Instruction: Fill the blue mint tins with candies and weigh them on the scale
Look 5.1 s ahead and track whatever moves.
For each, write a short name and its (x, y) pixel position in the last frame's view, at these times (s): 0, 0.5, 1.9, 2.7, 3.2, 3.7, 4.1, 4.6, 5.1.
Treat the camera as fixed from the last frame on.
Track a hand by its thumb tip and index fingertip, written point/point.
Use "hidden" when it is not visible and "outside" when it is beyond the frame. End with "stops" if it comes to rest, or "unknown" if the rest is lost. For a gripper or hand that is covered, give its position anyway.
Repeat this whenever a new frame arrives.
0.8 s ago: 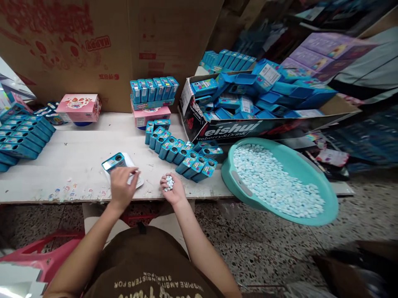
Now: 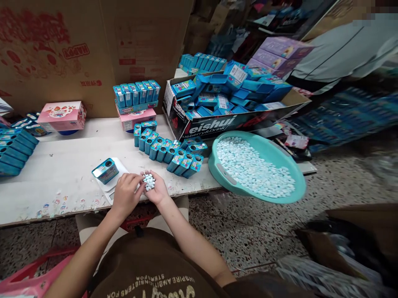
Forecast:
left hand: (145, 184)/(146, 179) (146, 187)/(147, 183) (127, 171)/(126, 171) (93, 165)/(91, 168) (98, 178)/(98, 180) (148, 188)/(147, 185) (144, 190)/(146, 190) (106, 164)/(106, 162) (81, 179)/(82, 177)
right hand: (148, 171)/(147, 172) (150, 169)/(150, 169) (152, 169)/(153, 169) (157, 171)/(157, 171) (156, 173)/(155, 173) (146, 174)/(146, 175) (144, 176)/(145, 177) (148, 174)/(149, 173) (155, 175)/(156, 174)

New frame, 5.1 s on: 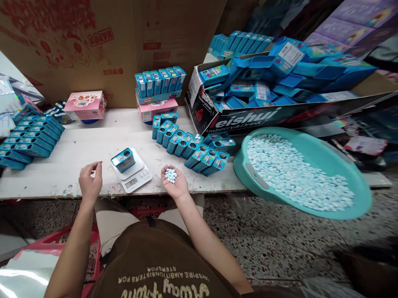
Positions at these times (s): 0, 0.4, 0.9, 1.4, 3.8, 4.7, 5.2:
blue mint tin: (124, 161) (124, 161) (124, 161) (124, 161) (26, 166) hidden hidden
handful of pale blue candies: (170, 175) (174, 176) (165, 176) (165, 175) (160, 176) (167, 173) (176, 170)
left hand: (100, 165)/(101, 162) (99, 171)/(100, 170) (156, 185)/(156, 182) (158, 182)/(155, 171) (25, 169)/(27, 161) (65, 151)/(58, 136) (148, 120)/(162, 117)
right hand: (172, 167)/(173, 166) (175, 167)/(177, 167) (167, 167)/(167, 167) (166, 167)/(166, 167) (158, 174)/(160, 166) (169, 165)/(169, 163) (176, 161)/(175, 161)

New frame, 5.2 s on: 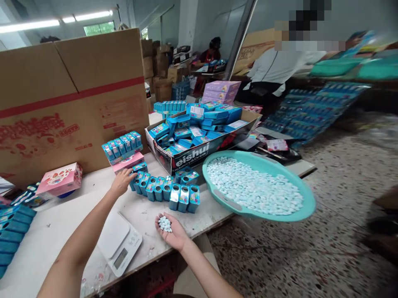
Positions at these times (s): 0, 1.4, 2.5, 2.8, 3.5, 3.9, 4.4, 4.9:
blue mint tin: (132, 180) (105, 231) (101, 234) (101, 234) (101, 234) (101, 229) (132, 232) (148, 232)
handful of pale blue candies: (165, 224) (169, 232) (168, 233) (169, 233) (221, 190) hidden hidden hidden
left hand: (125, 180)/(137, 174) (105, 234)/(100, 222) (83, 277)/(84, 270) (83, 277)/(86, 271) (103, 239)/(82, 229) (110, 236)/(87, 231) (129, 242)/(127, 228) (140, 239)/(148, 225)
right hand: (163, 213)/(161, 214) (165, 221)/(165, 220) (164, 222)/(164, 222) (165, 223)/(164, 222) (217, 178)/(220, 178) (245, 167)/(238, 165) (163, 212)/(153, 215) (157, 215)/(152, 214)

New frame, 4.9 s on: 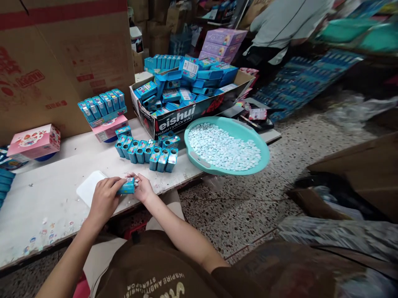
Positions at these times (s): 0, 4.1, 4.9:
blue mint tin: (126, 186) (88, 188) (88, 188)
small handful of pale blue candies: (136, 181) (97, 164) (89, 171)
left hand: (118, 191)/(126, 181) (52, 229)/(61, 216) (75, 224)/(74, 220)
right hand: (137, 174)/(132, 173) (97, 154)/(91, 156) (85, 155)/(82, 165)

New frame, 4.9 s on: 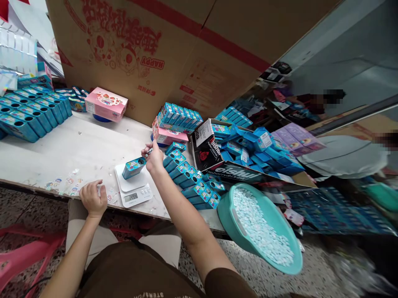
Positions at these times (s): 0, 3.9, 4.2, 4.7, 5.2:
blue mint tin: (170, 159) (170, 159) (170, 159) (173, 149) (167, 161)
left hand: (103, 186)/(101, 182) (91, 142)/(95, 115) (164, 151)/(165, 136) (172, 152)/(175, 150) (170, 165)/(168, 159)
right hand: (155, 138)/(148, 144) (174, 178)/(171, 189) (175, 180)/(172, 191) (177, 184)/(176, 196) (175, 185)/(174, 197)

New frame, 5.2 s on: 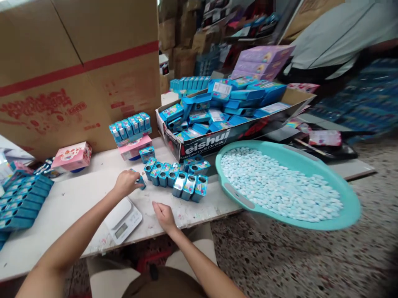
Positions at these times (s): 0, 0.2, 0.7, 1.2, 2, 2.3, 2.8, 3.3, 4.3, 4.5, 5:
blue mint tin: (140, 181) (138, 183) (109, 203) (110, 206) (109, 207) (109, 207) (129, 208) (142, 202) stops
left hand: (141, 186)/(138, 180) (135, 186)/(140, 173) (109, 206)/(107, 196) (111, 212)/(103, 197) (92, 230)/(89, 223) (101, 224)/(91, 213) (123, 213)/(125, 202) (135, 207)/(148, 204) (134, 211)/(147, 205) (134, 211)/(145, 202) (133, 208)/(142, 198)
right hand: (153, 203)/(160, 215) (154, 205)/(161, 216) (156, 207)/(163, 218) (155, 208)/(162, 218) (155, 208)/(163, 219) (156, 206)/(163, 218) (158, 198)/(155, 200) (152, 194)/(149, 194) stops

